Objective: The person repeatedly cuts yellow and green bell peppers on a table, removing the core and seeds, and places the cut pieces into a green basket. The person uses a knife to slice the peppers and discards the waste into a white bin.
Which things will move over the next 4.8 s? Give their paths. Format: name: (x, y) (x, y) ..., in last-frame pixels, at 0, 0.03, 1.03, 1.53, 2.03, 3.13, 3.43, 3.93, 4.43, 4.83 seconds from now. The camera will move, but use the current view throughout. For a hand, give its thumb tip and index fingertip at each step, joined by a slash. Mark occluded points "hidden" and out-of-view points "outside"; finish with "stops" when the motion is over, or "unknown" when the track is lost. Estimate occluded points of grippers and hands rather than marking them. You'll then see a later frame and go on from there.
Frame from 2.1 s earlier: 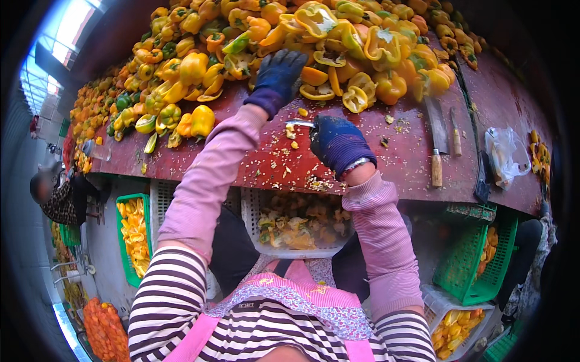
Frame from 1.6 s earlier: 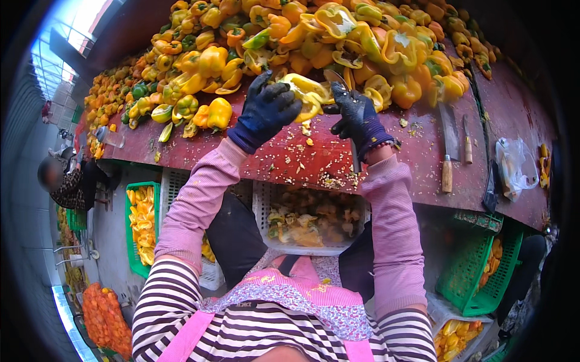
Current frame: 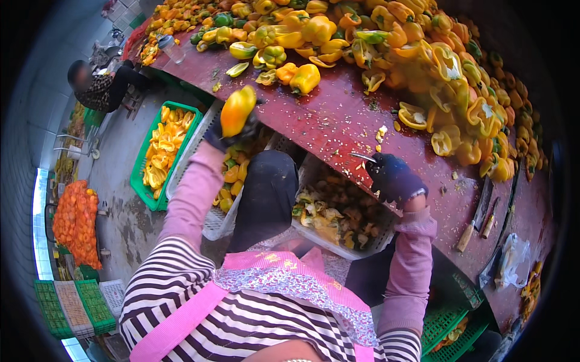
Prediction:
metal coring knife: (363, 157) (366, 157) (374, 142) (388, 116) (368, 141) (400, 106) (387, 113) (350, 143) (368, 145) (403, 106)
yellow pepper half: hidden hidden hidden (385, 97) (365, 91) hidden hidden hidden hidden hidden
green-yellow pepper half: (372, 37) (372, 37) (372, 37) (372, 37) (372, 37) (372, 105) (364, 103) (352, 95) (376, 105) (367, 106)
left hand: (238, 104)/(263, 101) (237, 113)/(252, 108) (355, 51)/(346, 45) (385, 103)/(378, 76) (350, 80)/(364, 79) (375, 120)/(391, 96) (366, 98)/(369, 91) (346, 75)/(351, 75) (372, 116)/(381, 100) (353, 88)/(365, 91)
right hand: (366, 170)/(368, 171) (367, 168)/(370, 170) (383, 152)/(385, 151) (382, 131)/(385, 129) (353, 156)/(351, 160) (393, 112)/(380, 112) (385, 125)/(383, 123) (347, 158)/(343, 159) (384, 155)/(385, 156) (403, 112)/(390, 116)

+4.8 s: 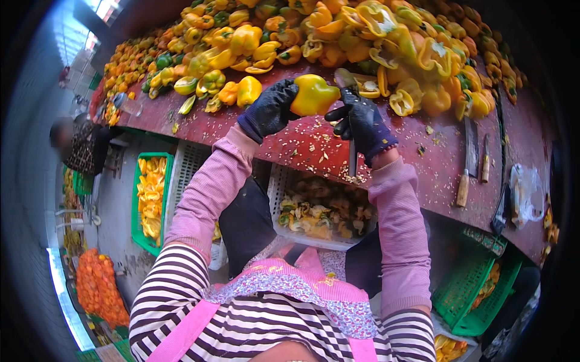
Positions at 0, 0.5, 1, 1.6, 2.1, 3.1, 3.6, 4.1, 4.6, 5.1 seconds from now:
metal coring knife: (345, 81) (342, 108) (333, 106) (358, 85) (358, 81) (348, 85) (317, 112) (392, 100) (346, 106) (330, 103)
orange-yellow pepper half: (266, 52) (266, 52) (268, 48) (305, 59) (335, 83) (311, 78) (311, 89) hidden hidden hidden
small yellow pepper half: (401, 102) (401, 102) (401, 102) (401, 102) (401, 102) (401, 102) (401, 102) (381, 114) (333, 93) (321, 87)
left hand: (288, 84)/(303, 81) (237, 106)/(225, 93) (273, 68)/(272, 56) (305, 83)/(304, 57) (331, 84)/(334, 69) (315, 83)/(323, 79) (302, 74)/(320, 71) (247, 116)/(247, 108) (336, 94)/(336, 84) (317, 87)/(321, 78)
right hand: (346, 89)/(338, 97) (339, 105)/(329, 104) (334, 120)/(325, 117) (352, 90)/(348, 92) (347, 86)/(348, 79) (341, 98)/(337, 94) (314, 127)/(311, 134) (388, 106)/(395, 109) (341, 112)/(335, 115) (327, 114)/(321, 113)

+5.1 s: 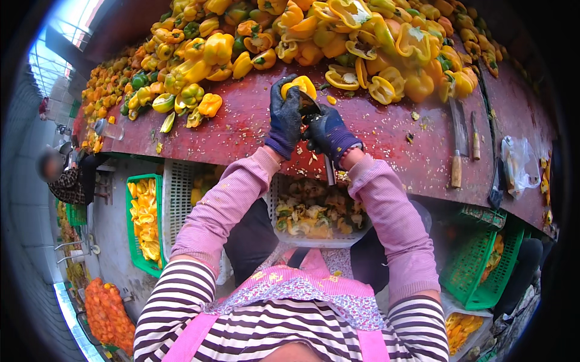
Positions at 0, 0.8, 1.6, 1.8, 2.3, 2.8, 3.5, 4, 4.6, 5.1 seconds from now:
metal coring knife: (310, 102) (356, 92) (354, 82) (320, 88) (308, 127) (312, 141) (323, 136) (324, 141) (324, 121) (335, 85)
small yellow pepper half: (299, 89) hidden (202, 150) (202, 150) (202, 150) (202, 150) (172, 172) hidden hidden hidden
long yellow pepper half: (342, 78) (342, 78) (325, 89) (309, 106) (303, 93) (159, 174) hidden hidden hidden hidden
small orange pepper: (209, 105) (209, 105) (209, 105) (209, 105) (209, 105) (209, 105) (209, 105) (209, 105) (245, 93) (298, 84)
left hand: (295, 88)/(298, 78) (223, 143)/(216, 124) (311, 95)/(316, 71) (306, 92)/(318, 86) (285, 86)/(288, 78) (163, 175)/(183, 157) (175, 167)/(192, 154) (173, 149)/(172, 141) (244, 91)/(245, 81) (307, 96)/(293, 68)
right hand: (309, 114)/(303, 113) (363, 104)/(364, 107) (338, 86)/(334, 86) (325, 94)/(326, 85) (298, 127)/(297, 138) (327, 158)/(320, 149) (331, 139)/(334, 141) (332, 143)/(334, 139) (334, 126)/(335, 120) (325, 94)/(325, 89)

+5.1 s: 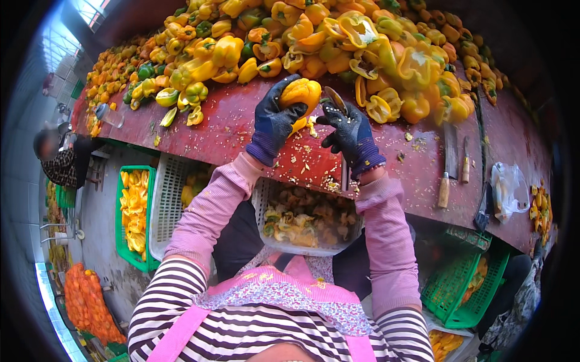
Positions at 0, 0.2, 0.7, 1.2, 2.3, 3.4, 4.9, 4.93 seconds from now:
metal coring knife: (335, 100) (339, 98) (330, 102) (330, 113) (316, 97) (309, 102) (294, 126) (293, 125)
small orange pepper: (300, 95) (313, 103) (313, 114) (323, 137) (341, 103) stops
pale yellow pepper piece: hidden hidden hidden hidden (209, 86) (287, 81) (130, 218) (131, 221)
round green-yellow pepper: (196, 93) (196, 93) (196, 93) (196, 93) (229, 101) stops
left hand: (307, 108)/(298, 79) (314, 115)/(313, 89) (317, 119)/(313, 89) (328, 123)/(334, 114) (206, 71)/(203, 62) (284, 91)/(286, 79) (132, 214)/(139, 202) (135, 217)/(142, 205)
right hand: (325, 107)/(325, 103) (325, 111)/(328, 97) (318, 118)/(320, 101) (332, 122)/(333, 106) (311, 122)/(307, 123) (311, 123)/(316, 122) (307, 129)/(302, 132) (307, 130)/(301, 134)

